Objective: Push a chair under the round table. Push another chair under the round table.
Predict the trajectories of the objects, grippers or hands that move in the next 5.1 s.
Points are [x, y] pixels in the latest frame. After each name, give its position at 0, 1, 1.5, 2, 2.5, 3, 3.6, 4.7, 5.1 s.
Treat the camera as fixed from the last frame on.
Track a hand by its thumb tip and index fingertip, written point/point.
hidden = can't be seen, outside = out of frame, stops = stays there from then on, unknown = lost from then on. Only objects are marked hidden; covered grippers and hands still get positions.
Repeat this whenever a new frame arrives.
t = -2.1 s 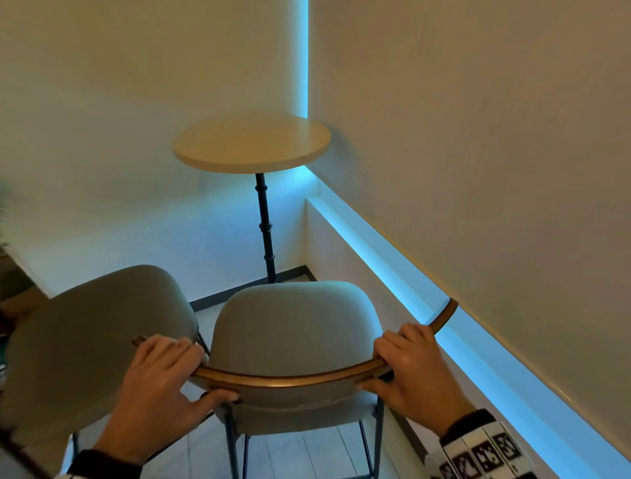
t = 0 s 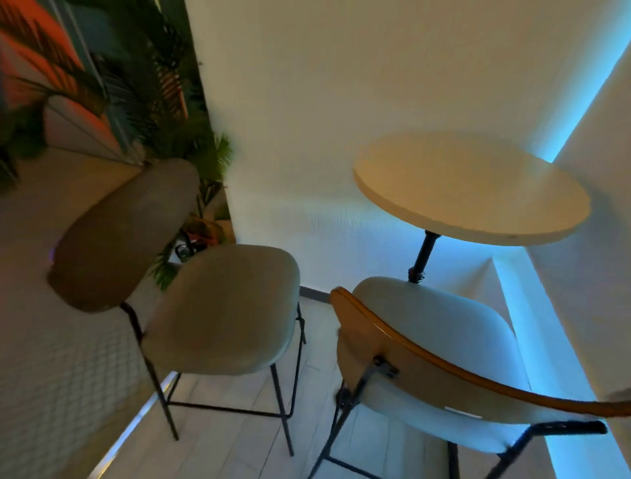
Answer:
grey padded chair with wooden backrest: [202, 301] [202, 301] [202, 301] [202, 301] [206, 284] [246, 266] [277, 252] [310, 268] [312, 275]

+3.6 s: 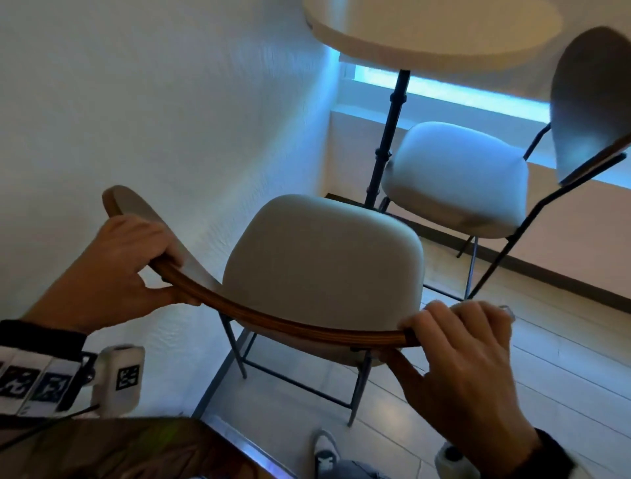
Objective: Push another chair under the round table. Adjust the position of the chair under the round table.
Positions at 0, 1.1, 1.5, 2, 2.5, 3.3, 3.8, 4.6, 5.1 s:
grey padded chair with wooden backrest: [315, 291] [309, 269] [308, 273] [299, 265] stops
left hand: [204, 293]/[181, 270] [186, 235]/[168, 214] [181, 238]/[163, 215] [180, 243]/[163, 178] unknown
right hand: [380, 350]/[409, 338] [332, 286]/[355, 276] [327, 288]/[351, 279] [318, 290]/[345, 247] unknown

